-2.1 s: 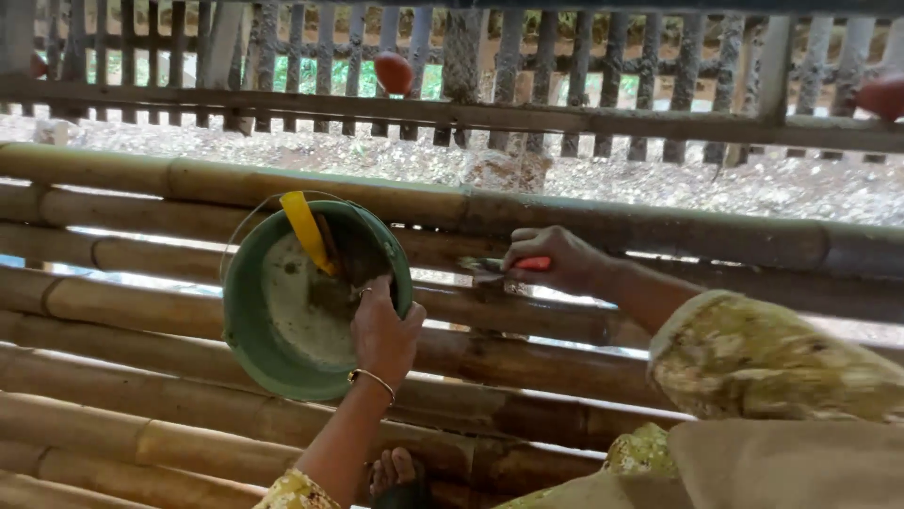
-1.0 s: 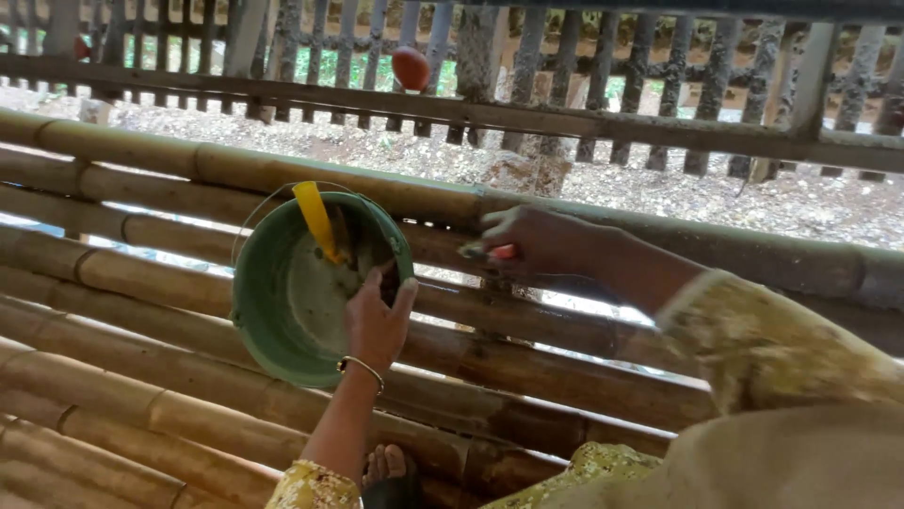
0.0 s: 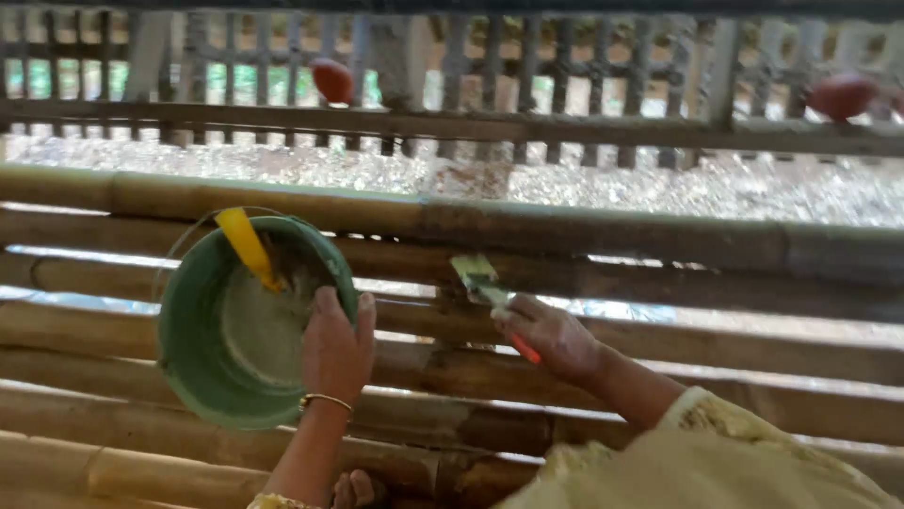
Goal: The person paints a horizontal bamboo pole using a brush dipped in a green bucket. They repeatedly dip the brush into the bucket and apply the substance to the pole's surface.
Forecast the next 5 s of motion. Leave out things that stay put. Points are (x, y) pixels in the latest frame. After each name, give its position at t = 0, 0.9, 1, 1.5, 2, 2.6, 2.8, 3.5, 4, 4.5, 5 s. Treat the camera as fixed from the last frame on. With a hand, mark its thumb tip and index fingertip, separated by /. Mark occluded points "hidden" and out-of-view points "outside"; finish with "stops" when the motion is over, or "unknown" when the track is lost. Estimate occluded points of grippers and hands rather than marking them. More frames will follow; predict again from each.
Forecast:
green plastic bucket: (256, 321) (274, 336) (289, 340) (389, 353) (394, 352) (395, 358) (392, 356) (394, 349) (397, 351) (394, 341) (392, 335)
orange-handled paintbrush: (494, 303) (585, 335) (617, 353) (619, 342) (602, 325) (539, 269) (643, 286) (601, 344) (590, 315) (576, 315) (546, 280)
left hand: (367, 295)/(339, 297) (365, 306)/(350, 305) (380, 312)/(364, 306) (477, 339)/(451, 312) (484, 340)/(454, 314) (482, 338)/(455, 317) (484, 340)/(455, 318) (477, 340)/(451, 320) (485, 333)/(448, 312) (473, 333)/(445, 315) (472, 328)/(446, 311)
right hand: (505, 340)/(500, 325) (584, 350)/(587, 338) (617, 364)/(620, 358) (621, 352)/(622, 349) (603, 330)/(605, 336) (550, 260)/(542, 267) (655, 274)/(656, 277) (597, 367)/(603, 352) (592, 331)/(595, 324) (586, 331)/(591, 325) (551, 281)/(532, 276)

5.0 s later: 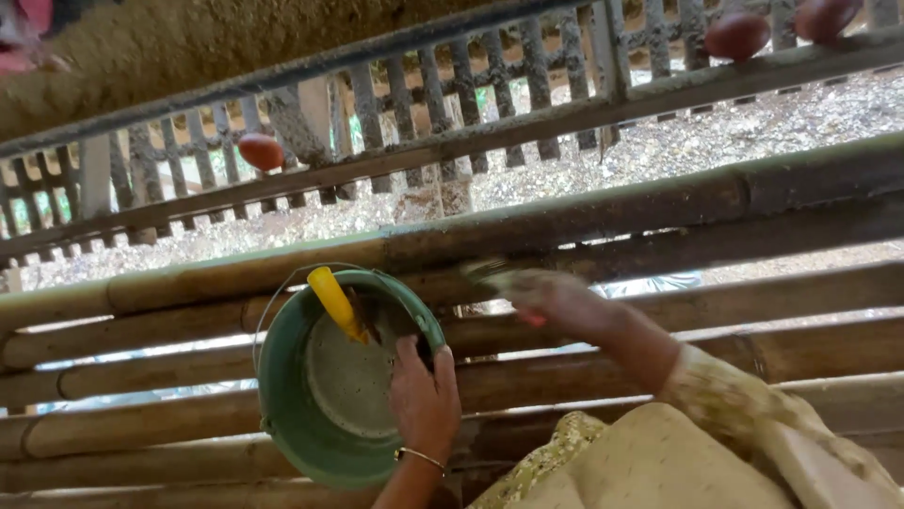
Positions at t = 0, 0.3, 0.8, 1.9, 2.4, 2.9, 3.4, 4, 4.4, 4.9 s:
orange-handled paintbrush: (504, 287) (527, 311) (557, 327) (623, 329) (631, 319) (460, 326) (564, 331) (755, 302) (726, 316) (736, 310)
left hand: (440, 350)/(417, 338) (439, 351)/(418, 339) (441, 351)/(420, 342) (487, 349)/(430, 314) (516, 362)/(500, 318) (361, 405)/(357, 341) (476, 385)/(492, 343) (633, 334)/(641, 320) (597, 318)/(604, 306) (584, 322)/(591, 316)
right hand: (505, 288)/(494, 285) (531, 327)/(520, 324) (565, 347)/(562, 335) (620, 338)/(614, 332) (634, 331)/(631, 337) (455, 339)/(456, 326) (566, 342)/(564, 325) (742, 310)/(748, 311) (722, 331)/(718, 328) (725, 319)/(726, 324)

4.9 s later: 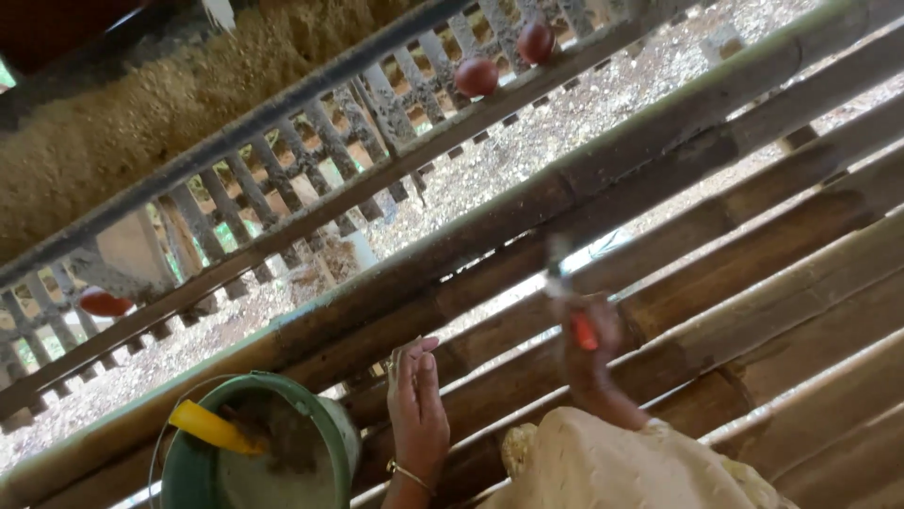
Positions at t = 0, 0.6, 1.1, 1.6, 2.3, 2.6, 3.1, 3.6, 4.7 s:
green plastic bucket: (260, 450) (260, 450) (260, 450) (260, 450) (260, 450) (260, 450) (260, 450) (260, 450) outside
orange-handled paintbrush: (569, 293) (537, 306) (574, 252) (555, 253) (515, 337) (589, 278) (446, 290) (362, 310) (399, 294)
left hand: (423, 358)/(438, 347) (424, 365)/(439, 354) (420, 367)/(436, 358) (403, 372)/(423, 362) (420, 361)/(439, 353) (397, 365)/(416, 352) (336, 384)/(359, 367) (294, 410)/(322, 380) (262, 462)/(226, 423)
right hand: (564, 304)/(565, 308) (555, 317)/(555, 319) (580, 250)/(572, 265) (557, 249)/(557, 260) (528, 361)/(526, 345) (585, 290)/(587, 285) (449, 307)/(448, 304) (366, 325)/(371, 324) (403, 306)/(412, 294)

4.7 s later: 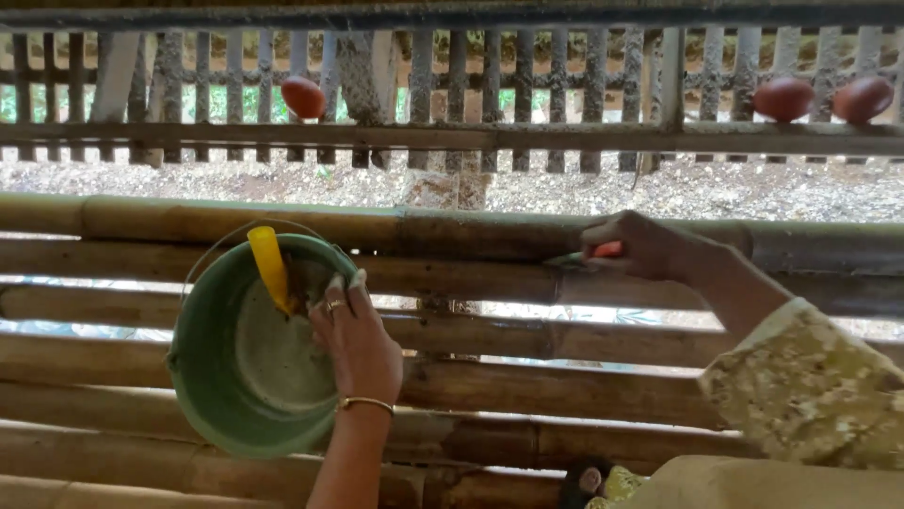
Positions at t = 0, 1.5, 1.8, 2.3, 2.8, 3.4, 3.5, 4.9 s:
green plastic bucket: (268, 346) (214, 361) (209, 367) (217, 363) (224, 357) (214, 359) (207, 353) (244, 337)
orange-handled paintbrush: (583, 256) (417, 297) (434, 305) (442, 294) (421, 294) (500, 303) (597, 319) (268, 320)
left hand: (363, 330)/(357, 276) (341, 308)/(332, 276) (324, 305)/(323, 276) (324, 301)/(323, 276) (327, 300)/(328, 274) (333, 300)/(336, 284) (340, 299)/(338, 284) (252, 253)/(271, 219)
right hand: (584, 268)/(593, 262) (415, 312)/(424, 305) (429, 315)/(444, 310) (443, 308)/(446, 297) (416, 304)/(432, 295) (491, 317)/(503, 311) (585, 329)/(593, 321) (267, 334)/(280, 328)

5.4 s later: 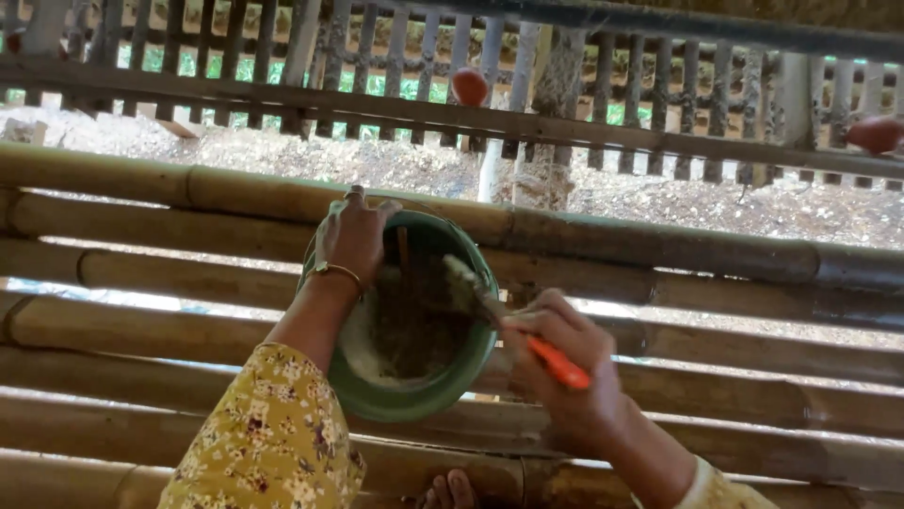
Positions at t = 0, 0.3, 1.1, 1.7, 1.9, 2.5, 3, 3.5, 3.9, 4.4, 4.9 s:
green plastic bucket: (404, 315) (397, 312) (381, 297) (384, 300) (377, 305) (376, 306) (385, 315) (413, 321) (426, 323) (467, 325) (484, 333)
orange-handled paintbrush: (510, 324) (540, 281) (620, 309) (641, 295) (637, 264) (629, 287) (638, 311) (634, 254) (680, 256) (650, 276) (751, 286)
left hand: (367, 228)/(398, 210) (346, 236)/(368, 209) (494, 278)/(498, 242) (491, 309)/(482, 253) (487, 315)/(477, 253) (486, 316)/(448, 269) (488, 336)/(462, 286) (514, 356)/(493, 300) (529, 370)/(511, 315) (562, 385)/(551, 324) (576, 403)/(550, 388)
right hand: (503, 337)/(500, 329) (532, 289)/(538, 285) (617, 316)/(618, 315) (639, 305)/(638, 303) (626, 271)/(629, 265) (630, 286)/(631, 289) (642, 314)/(638, 322) (641, 249)/(641, 246) (687, 248)/(687, 249) (649, 285)/(642, 285) (749, 296)/(748, 286)

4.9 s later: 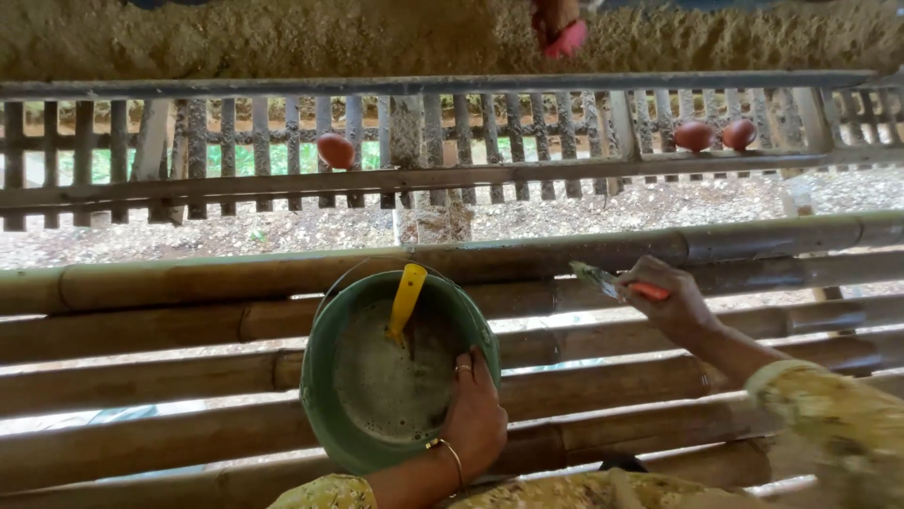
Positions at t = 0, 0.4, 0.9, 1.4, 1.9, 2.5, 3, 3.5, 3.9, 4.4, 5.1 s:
green plastic bucket: (400, 375) (425, 379) (429, 374) (473, 336) stops
orange-handled paintbrush: (619, 284) (453, 331) (616, 253) (653, 267) (663, 278) (704, 259) (647, 240) (570, 258) (568, 275) (619, 287) (656, 258)
left hand: (499, 422)/(477, 412) (499, 380)/(477, 375) (505, 331)/(466, 349) (528, 322)/(494, 294) (661, 319)/(636, 286) (664, 320)/(639, 291) (643, 317)/(626, 290) (604, 326)/(589, 303) (601, 325)/(589, 303) (631, 323)/(619, 305) (603, 324)/(587, 312)
right hand: (619, 293)/(615, 285) (451, 332)/(461, 340) (617, 253)/(611, 246) (656, 304)/(648, 276) (654, 291)/(654, 290) (685, 268)/(691, 270) (609, 272)/(627, 256) (557, 280)/(556, 273) (546, 308)/(545, 303) (614, 306)/(615, 297) (652, 269)/(668, 272)

